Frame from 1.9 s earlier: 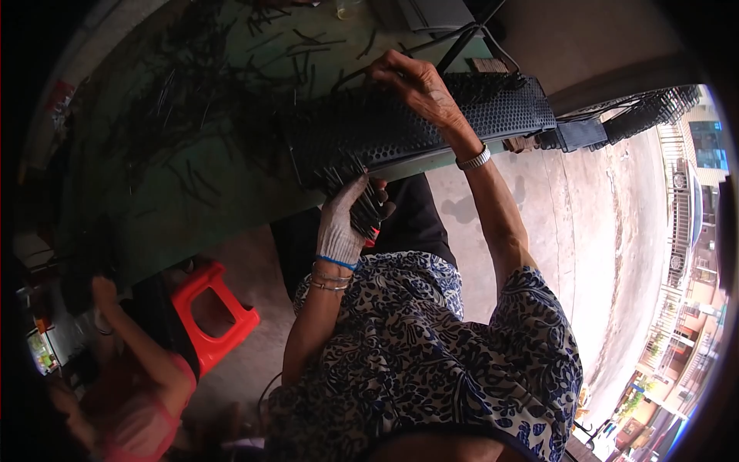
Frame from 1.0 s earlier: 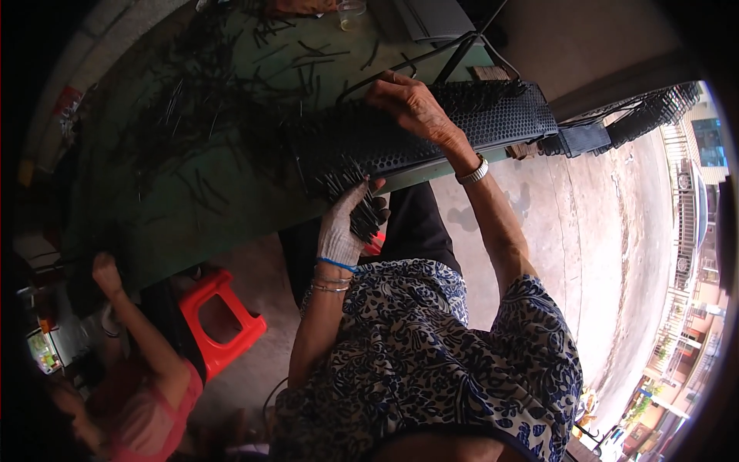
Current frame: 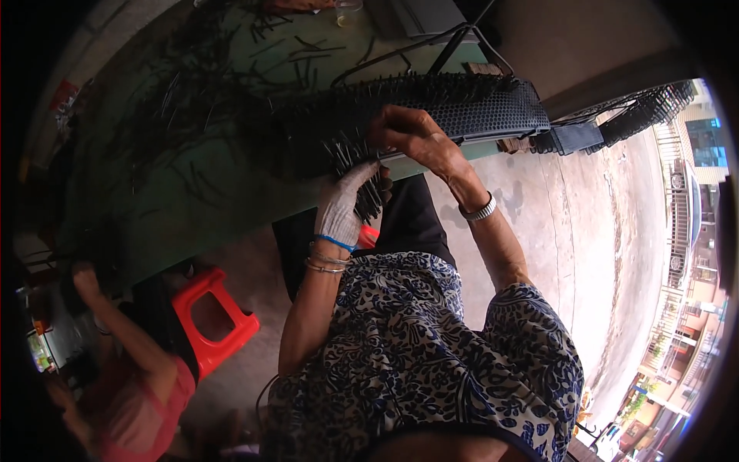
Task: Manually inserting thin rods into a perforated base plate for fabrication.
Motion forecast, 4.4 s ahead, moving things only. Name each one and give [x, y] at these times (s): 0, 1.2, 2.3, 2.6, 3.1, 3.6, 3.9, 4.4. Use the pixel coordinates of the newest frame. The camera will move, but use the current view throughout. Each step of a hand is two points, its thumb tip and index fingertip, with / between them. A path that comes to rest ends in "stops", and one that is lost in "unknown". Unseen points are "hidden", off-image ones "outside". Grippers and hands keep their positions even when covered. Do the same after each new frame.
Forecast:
right hand: [377, 138]/[371, 136] [377, 85]/[379, 81] [369, 89]/[367, 79] [373, 115]/[372, 104] [408, 74]/[411, 70] [396, 71]/[398, 66] [389, 69]/[392, 64] [388, 74]/[391, 70]

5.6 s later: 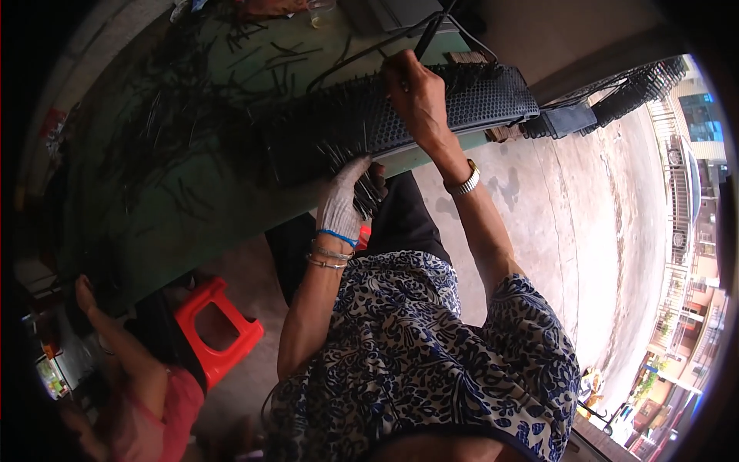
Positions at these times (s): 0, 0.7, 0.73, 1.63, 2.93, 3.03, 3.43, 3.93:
right hand: [391, 69]/[393, 66] [361, 80]/[360, 74] [360, 78]/[360, 72] [374, 97]/[376, 88] [382, 98]/[380, 89] [374, 120]/[371, 114] [394, 113]/[391, 111] [405, 70]/[409, 66]

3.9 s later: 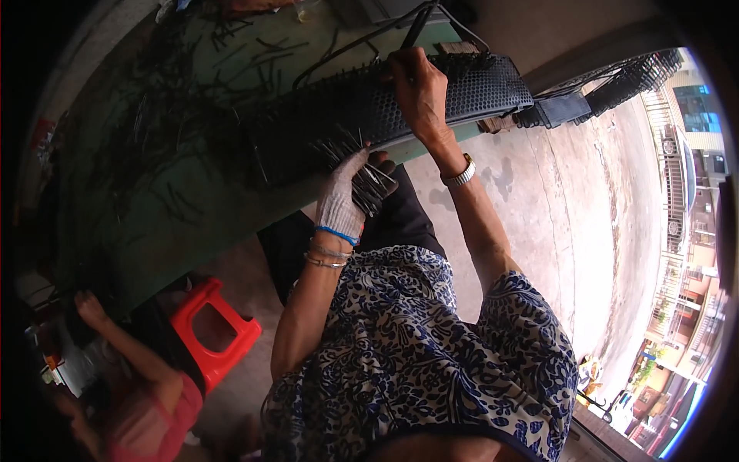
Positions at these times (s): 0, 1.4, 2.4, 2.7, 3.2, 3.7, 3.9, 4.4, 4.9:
left hand: [362, 151]/[368, 145] [360, 146]/[366, 148] [365, 147]/[370, 145] [363, 147]/[372, 148] [365, 149]/[375, 151] [367, 147]/[374, 157] [374, 148]/[378, 157] [374, 154]/[381, 161] [370, 148]/[378, 151]
right hand: [394, 62]/[398, 58] [377, 86]/[379, 75] [396, 67]/[400, 61] [394, 72]/[396, 66] [378, 81]/[379, 72] [408, 87]/[411, 86] [406, 62]/[411, 59] [381, 76]/[384, 67] [402, 95]/[403, 95]

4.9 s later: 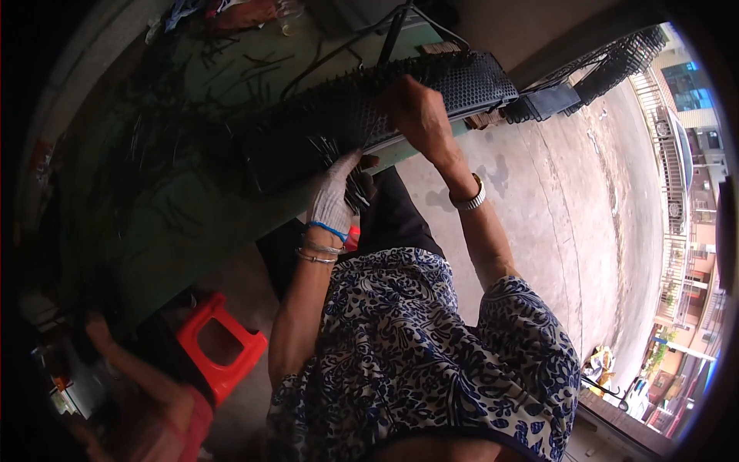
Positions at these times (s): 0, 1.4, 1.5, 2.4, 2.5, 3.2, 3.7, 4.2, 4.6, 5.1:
right hand: [385, 98]/[387, 98] [371, 136]/[366, 136] [374, 137]/[366, 136] [399, 69]/[405, 67] [398, 68]/[403, 67] [398, 73]/[397, 69] [396, 78]/[393, 70] [396, 72]/[393, 67] [399, 72]/[395, 68] [390, 76]/[386, 67]

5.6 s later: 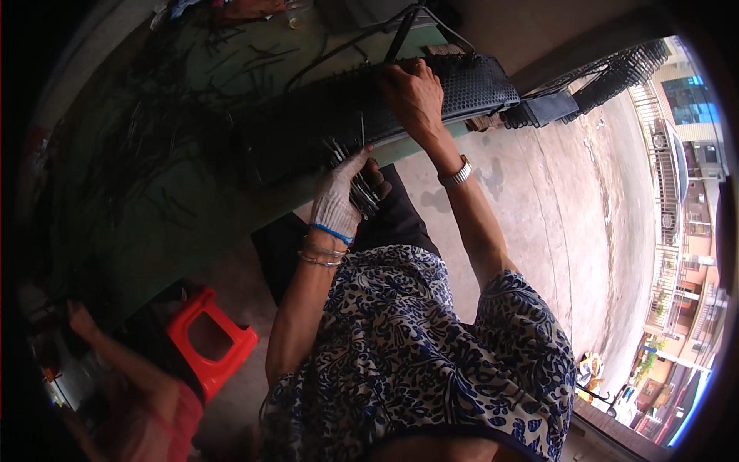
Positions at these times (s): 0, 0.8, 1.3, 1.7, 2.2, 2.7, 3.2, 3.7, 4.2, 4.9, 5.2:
right hand: [385, 80]/[384, 70] [398, 71]/[398, 68] [369, 115]/[360, 98] [397, 76]/[401, 74] [383, 80]/[382, 74] [370, 127]/[364, 124] [402, 71]/[406, 69] [393, 82]/[393, 77] [388, 96]/[391, 91] [408, 116]/[403, 117] [419, 83]/[420, 80]

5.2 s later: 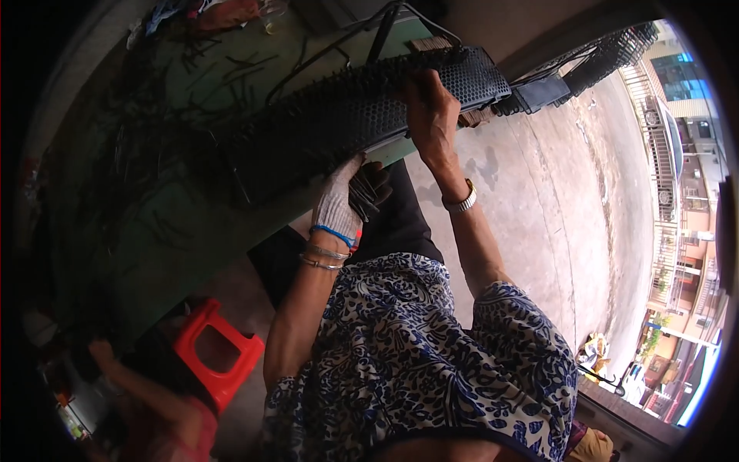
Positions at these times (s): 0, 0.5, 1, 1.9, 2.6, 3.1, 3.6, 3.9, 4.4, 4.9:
bundle of thin black rods: [363, 193] [360, 195] [354, 192] [348, 192] [356, 199] [353, 200] [354, 200] [354, 201] [351, 201] [347, 199]
right hand: [407, 84]/[408, 81] [405, 85]/[403, 84] [385, 90]/[381, 76] [368, 142]/[362, 140] [401, 81]/[405, 80] [393, 80]/[392, 78] [382, 87]/[384, 82] [375, 83]/[382, 81] [355, 141]/[353, 136] [381, 119]/[376, 116]

